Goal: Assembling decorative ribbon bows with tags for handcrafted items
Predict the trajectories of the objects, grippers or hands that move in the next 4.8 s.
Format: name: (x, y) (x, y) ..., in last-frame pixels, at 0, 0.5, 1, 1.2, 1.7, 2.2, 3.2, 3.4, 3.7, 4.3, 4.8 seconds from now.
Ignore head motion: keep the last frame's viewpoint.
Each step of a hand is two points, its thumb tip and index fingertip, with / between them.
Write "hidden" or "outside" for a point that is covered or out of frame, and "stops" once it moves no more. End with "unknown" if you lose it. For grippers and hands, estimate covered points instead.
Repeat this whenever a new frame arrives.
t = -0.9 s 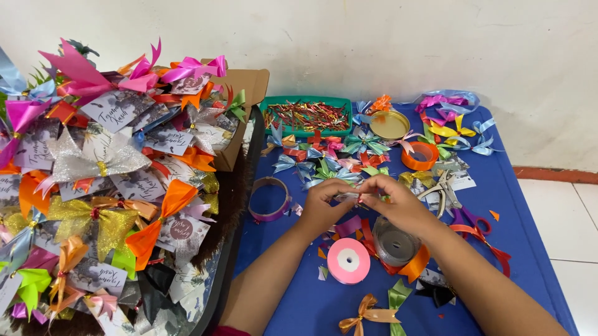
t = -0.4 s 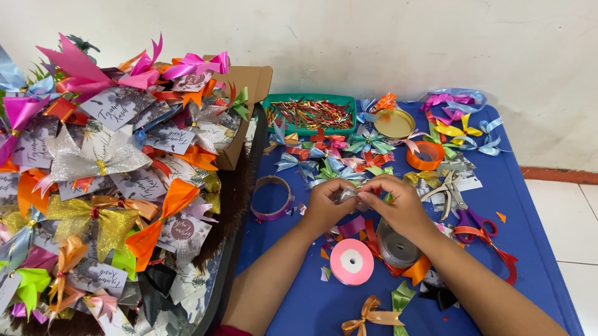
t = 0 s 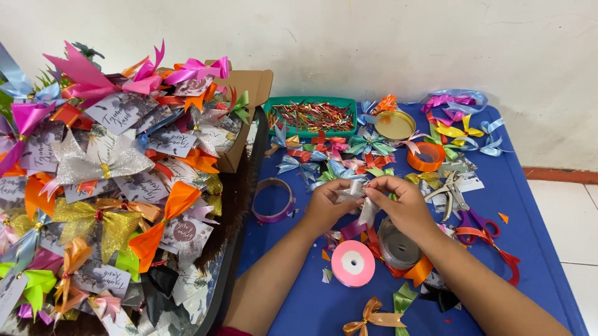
silver satin ribbon bow: (360, 196) (357, 195) (358, 191) (359, 189) stops
left hand: (364, 202)/(359, 185) (363, 200)/(355, 183) (358, 194)/(349, 182) (353, 190)/(349, 185) (360, 192)/(361, 187) (359, 195)/(356, 191) (365, 194)/(365, 191) (362, 195)/(363, 195) (364, 196)/(364, 195) (368, 201)/(364, 196) (368, 194)/(373, 197)

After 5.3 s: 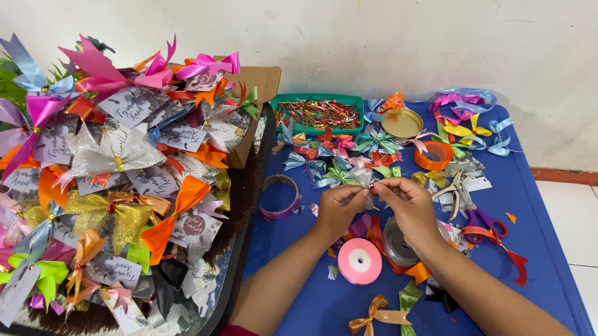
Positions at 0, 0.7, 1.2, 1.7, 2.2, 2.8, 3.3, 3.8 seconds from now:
silver satin ribbon bow: (364, 184) (366, 185) (367, 185) (367, 186) (371, 188) (373, 190) (382, 185) (376, 201)
left hand: (367, 191)/(372, 192) (366, 191)/(371, 188) (367, 191)/(371, 187) (365, 190)/(368, 186) (369, 193)/(370, 186) (371, 195)/(374, 194) (353, 191)/(362, 177) (367, 189)/(364, 199)
right hand: (377, 185)/(376, 182) (377, 184)/(378, 182) (376, 185)/(377, 181) (376, 184)/(377, 181) (380, 181)/(380, 178) (379, 181)/(378, 180) (396, 174)/(392, 174) (375, 187)/(372, 187)

